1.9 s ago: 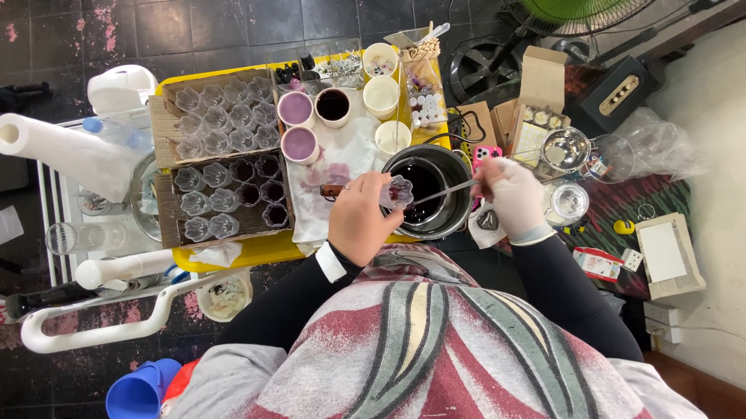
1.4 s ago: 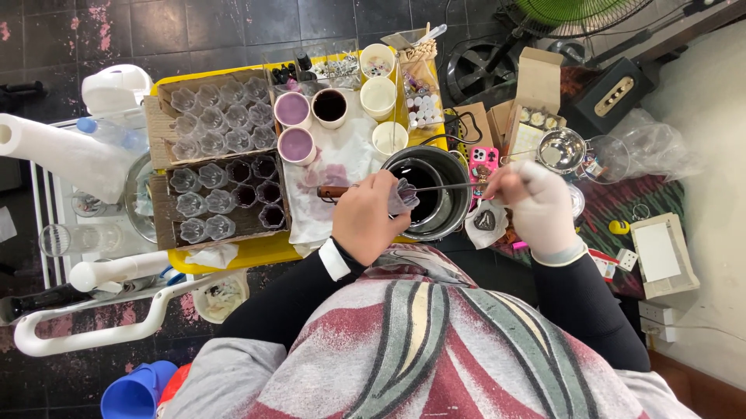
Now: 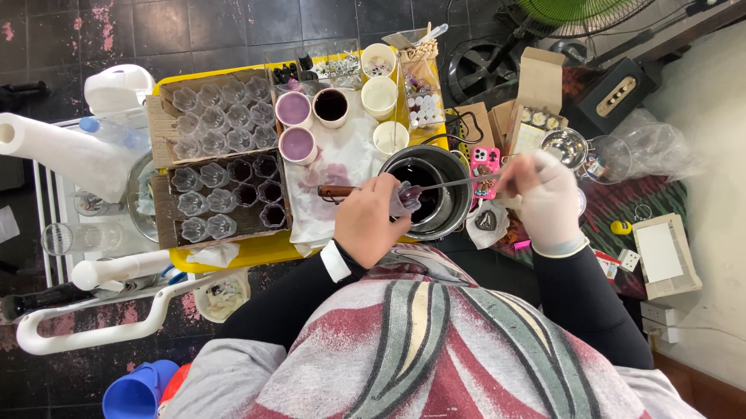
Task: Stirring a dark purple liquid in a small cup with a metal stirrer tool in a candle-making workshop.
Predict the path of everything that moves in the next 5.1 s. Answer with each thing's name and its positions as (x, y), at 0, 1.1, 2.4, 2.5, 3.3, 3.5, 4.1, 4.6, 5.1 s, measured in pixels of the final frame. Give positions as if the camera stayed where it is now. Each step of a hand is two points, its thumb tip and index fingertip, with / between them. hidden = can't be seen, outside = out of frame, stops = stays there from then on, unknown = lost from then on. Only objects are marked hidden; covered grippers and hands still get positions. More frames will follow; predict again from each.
small clear flower-shaped cup: (406, 199) (384, 197) (387, 192) (389, 192) (402, 197) stops
long metal stirrer spoon: (455, 183) (453, 174) (446, 176) (455, 172) (439, 210) (433, 221) (431, 222) (435, 213) (436, 216)
left hand: (407, 217)/(395, 186) (390, 213)/(372, 189) (389, 208)/(377, 182) (392, 209)/(379, 181) (409, 210)/(392, 183) stops
right hand: (522, 156)/(507, 180) (513, 142)/(497, 163) (497, 144)/(485, 166) (515, 140)/(499, 161) (465, 255)/(469, 238) (459, 262)/(456, 247) (463, 261)/(460, 250) (445, 261)/(453, 242) (453, 270)/(460, 249)

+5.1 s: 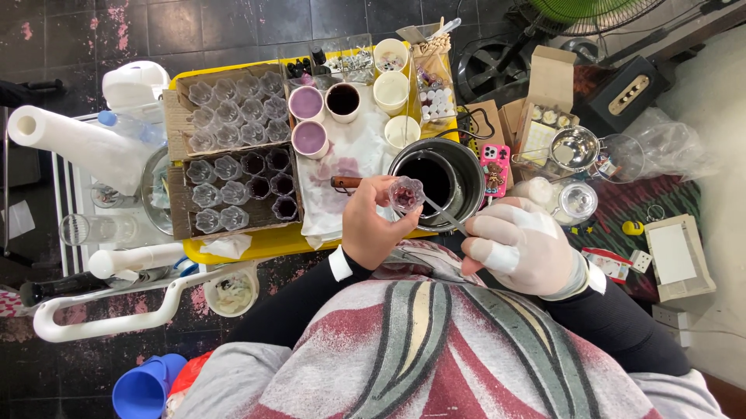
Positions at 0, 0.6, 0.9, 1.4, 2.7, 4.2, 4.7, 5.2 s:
long metal stirrer spoon: (444, 214) (445, 215) (445, 215) (445, 221) (447, 217) (447, 225) (450, 231) (445, 242)
right hand: (461, 269)/(468, 248) (474, 279)/(479, 253) (476, 277)/(482, 253) (472, 279)/(476, 253) (474, 279)/(478, 253) (457, 273)/(467, 254) (471, 291)/(481, 266) (460, 303)/(468, 277)

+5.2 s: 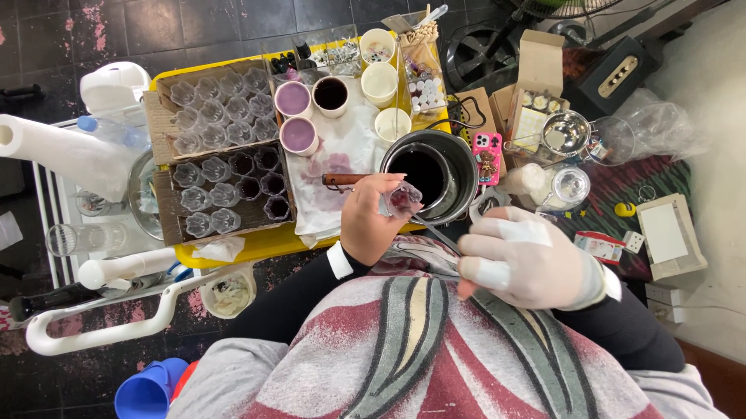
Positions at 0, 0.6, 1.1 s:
right hand: (458, 295)/(465, 269) (458, 291)/(466, 267) (463, 279)/(470, 255)

